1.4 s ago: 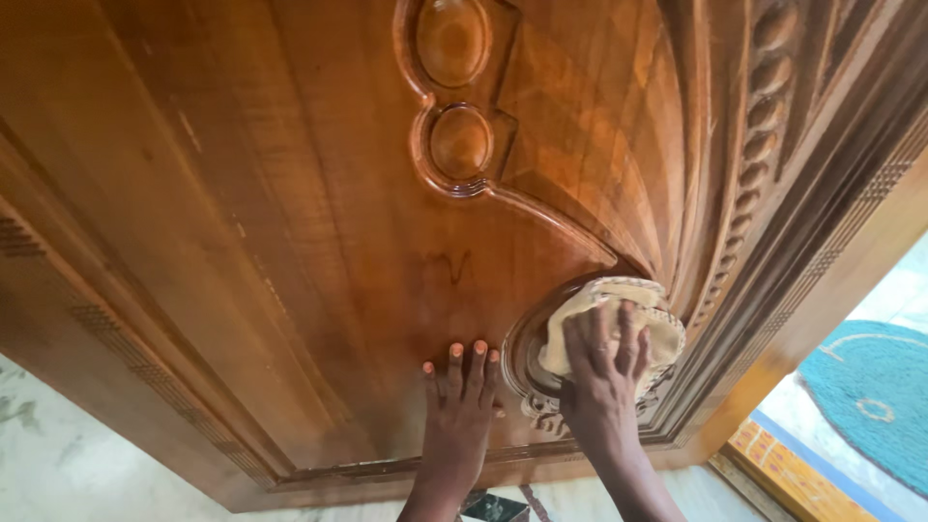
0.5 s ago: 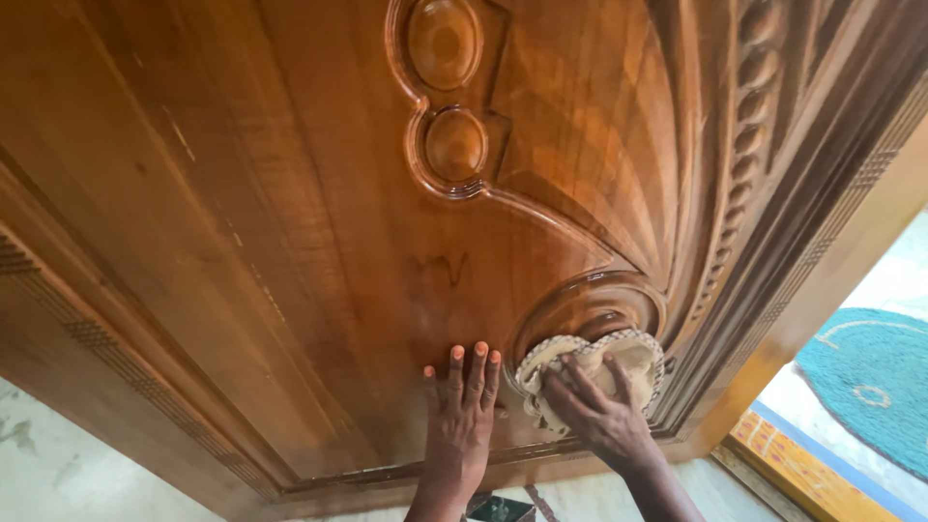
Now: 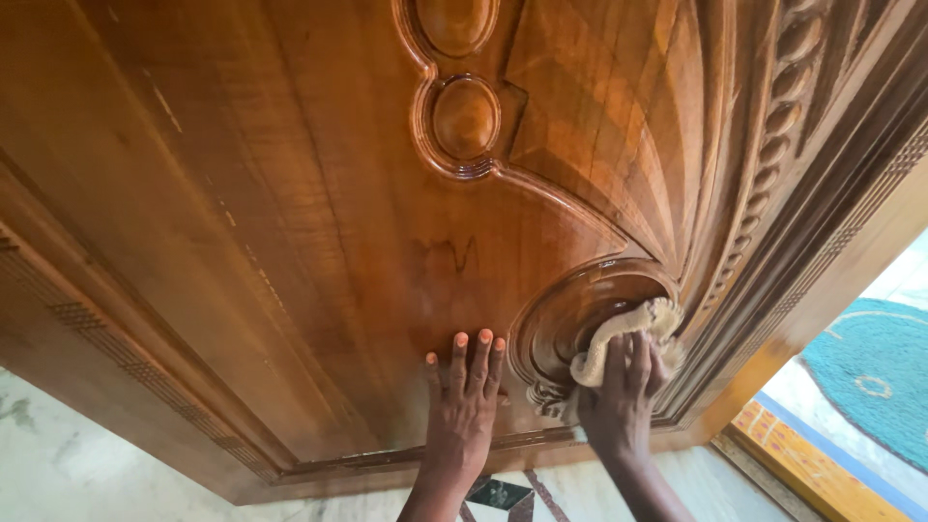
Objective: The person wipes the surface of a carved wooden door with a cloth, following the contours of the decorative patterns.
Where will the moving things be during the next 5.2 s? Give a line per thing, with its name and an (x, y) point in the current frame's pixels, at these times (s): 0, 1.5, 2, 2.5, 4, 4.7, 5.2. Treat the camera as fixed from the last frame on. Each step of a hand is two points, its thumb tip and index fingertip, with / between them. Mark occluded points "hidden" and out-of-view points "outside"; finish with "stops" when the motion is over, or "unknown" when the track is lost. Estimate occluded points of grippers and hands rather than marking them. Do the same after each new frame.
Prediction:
beige cloth with stitched edge: (626, 342) (620, 315) (603, 315) (578, 371) (666, 369) (659, 343) (648, 351)
right hand: (592, 382)/(616, 335) (587, 368)/(578, 311) (575, 372)/(559, 319) (556, 407)/(525, 370) (633, 400)/(621, 367) (620, 380)/(614, 330) (615, 381)/(628, 333)

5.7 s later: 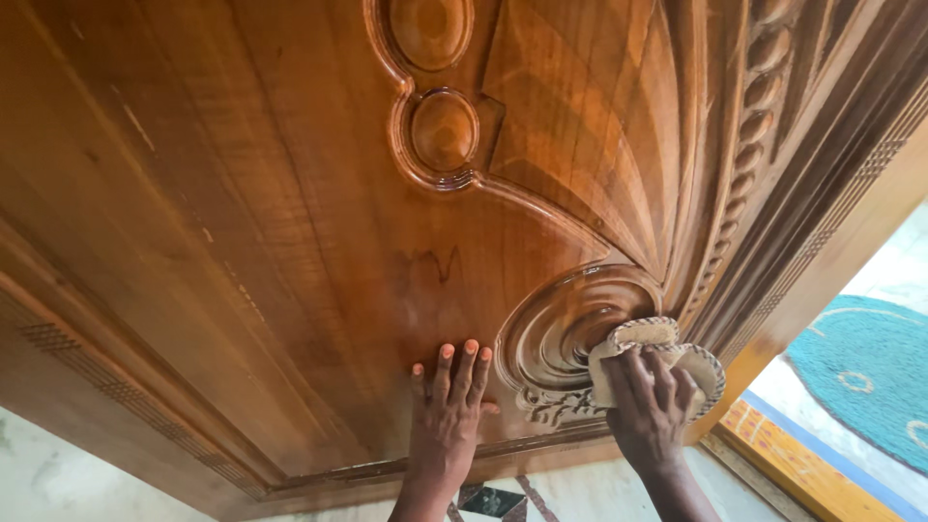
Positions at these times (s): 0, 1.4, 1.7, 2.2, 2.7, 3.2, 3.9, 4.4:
beige cloth with stitched edge: (654, 368) (632, 347) (625, 335) (612, 375) (658, 360) (676, 338) (552, 392) (591, 405)
left hand: (499, 405)/(485, 350) (497, 401)/(486, 349) (497, 403)/(486, 350) (503, 408)/(487, 353) (504, 407)/(487, 352) (502, 402)/(487, 348) (480, 394)/(484, 346) (495, 406)/(483, 351)
right hand: (621, 398)/(611, 356) (604, 374)/(640, 317) (593, 378)/(591, 321) (591, 409)/(559, 373) (631, 394)/(608, 373) (638, 359)/(644, 338) (530, 426)/(530, 380) (567, 436)/(541, 408)

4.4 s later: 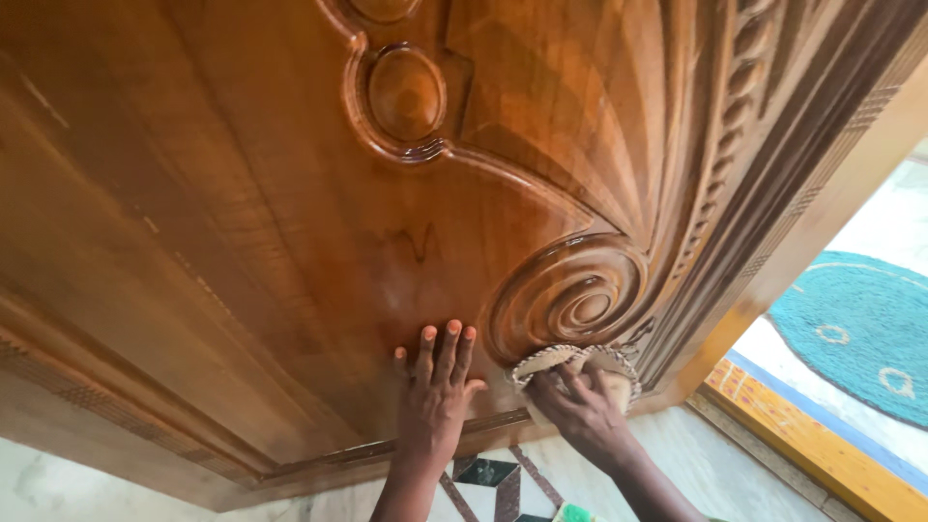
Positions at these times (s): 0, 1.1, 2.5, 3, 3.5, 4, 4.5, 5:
beige cloth with stitched edge: (577, 377) (647, 340) (584, 371) (526, 388) (562, 392) (602, 394) (658, 386) (673, 340)
left hand: (482, 384)/(467, 330) (485, 382)/(466, 332) (454, 404)/(476, 364) (461, 410)/(476, 366) (454, 403)/(475, 367) (458, 405)/(475, 370) (459, 411)/(481, 375) (460, 411)/(484, 374)
right hand: (555, 408)/(529, 383) (614, 372)/(640, 327) (554, 396)/(593, 344) (514, 422)/(493, 383) (536, 421)/(519, 391) (584, 411)/(559, 389) (618, 376)/(607, 366) (660, 352)/(652, 319)

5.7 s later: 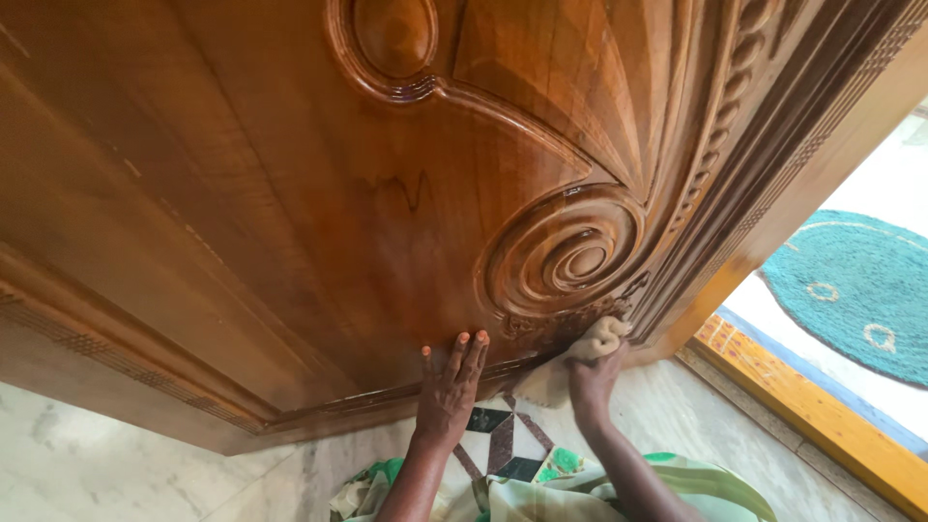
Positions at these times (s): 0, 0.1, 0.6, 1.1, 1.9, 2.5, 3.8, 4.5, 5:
beige cloth with stitched edge: (586, 351) (569, 356) (523, 355) (533, 361) (531, 357) (538, 352) (561, 356) (555, 353) (553, 361)
right hand: (566, 360)/(611, 328) (548, 368)/(594, 333) (509, 385)/(505, 341) (517, 392)/(527, 346) (508, 391)/(516, 341) (516, 378)/(513, 330) (553, 368)/(542, 329) (549, 377)/(547, 328) (546, 378)/(533, 341)

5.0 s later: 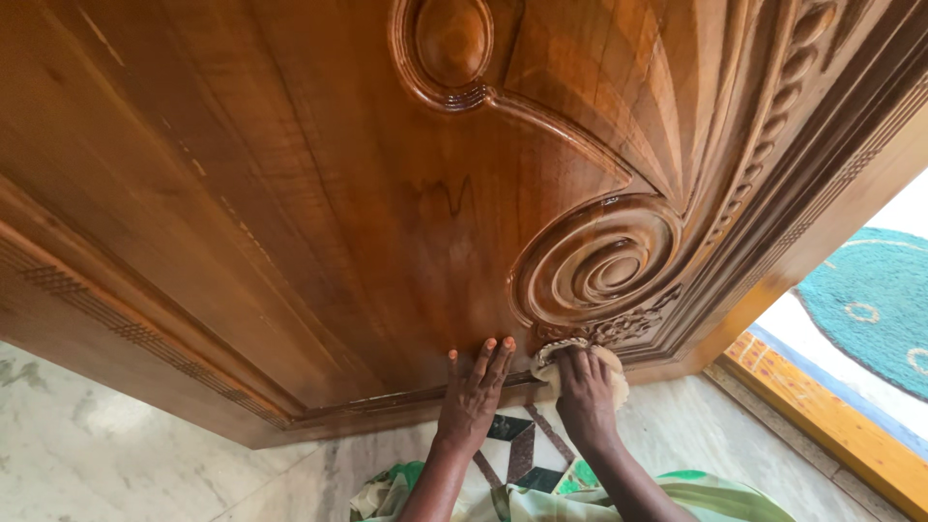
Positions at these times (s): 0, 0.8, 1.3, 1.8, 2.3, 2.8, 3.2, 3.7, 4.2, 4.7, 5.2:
beige cloth with stitched edge: (579, 371) (626, 344) (636, 342) (687, 308) (674, 315) (708, 284) (680, 320) (644, 340) (580, 364) (634, 342) (615, 347)
right hand: (570, 388)/(558, 350) (615, 367)/(636, 316) (618, 361)/(650, 313) (668, 336)/(700, 276) (659, 347)/(694, 286) (677, 303)/(711, 254) (664, 348)/(692, 296) (625, 357)/(654, 326) (567, 384)/(597, 345) (624, 354)/(667, 318) (596, 370)/(616, 328)

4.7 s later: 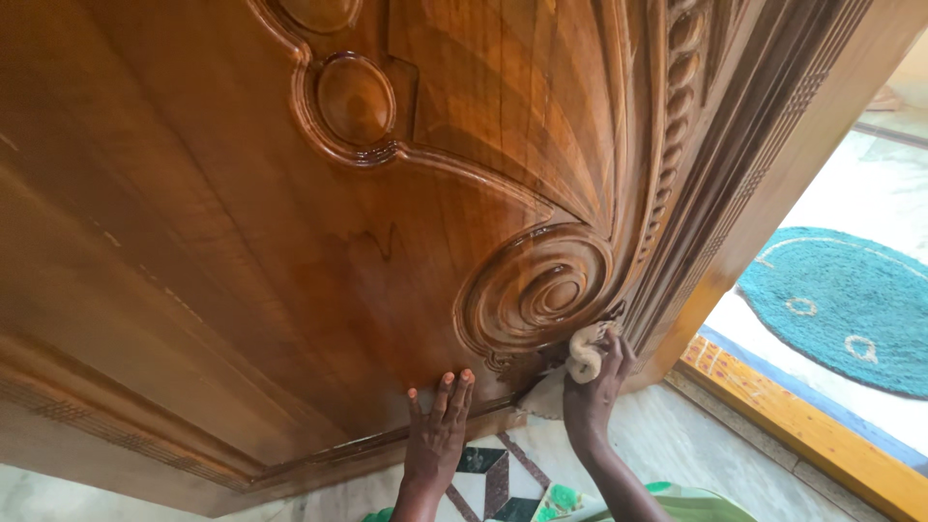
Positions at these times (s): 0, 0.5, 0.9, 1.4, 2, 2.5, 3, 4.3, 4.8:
beige cloth with stitched edge: (583, 357) (568, 364) (573, 355) (600, 350) (601, 350) (585, 372) (537, 397) (464, 307) (257, 296)
left hand: (446, 416)/(467, 377) (450, 416)/(468, 377) (453, 415)/(467, 376) (455, 416)/(470, 377) (454, 416)/(470, 377) (452, 417)/(471, 378) (444, 425)/(468, 382) (362, 442)/(349, 442) (342, 458)/(352, 443)
right hand: (576, 370)/(609, 330) (554, 389)/(566, 345) (561, 378)/(580, 332) (586, 373)/(617, 326) (584, 374)/(618, 322) (569, 388)/(602, 356) (524, 421)/(547, 382) (435, 322)/(439, 276) (230, 323)/(183, 266)

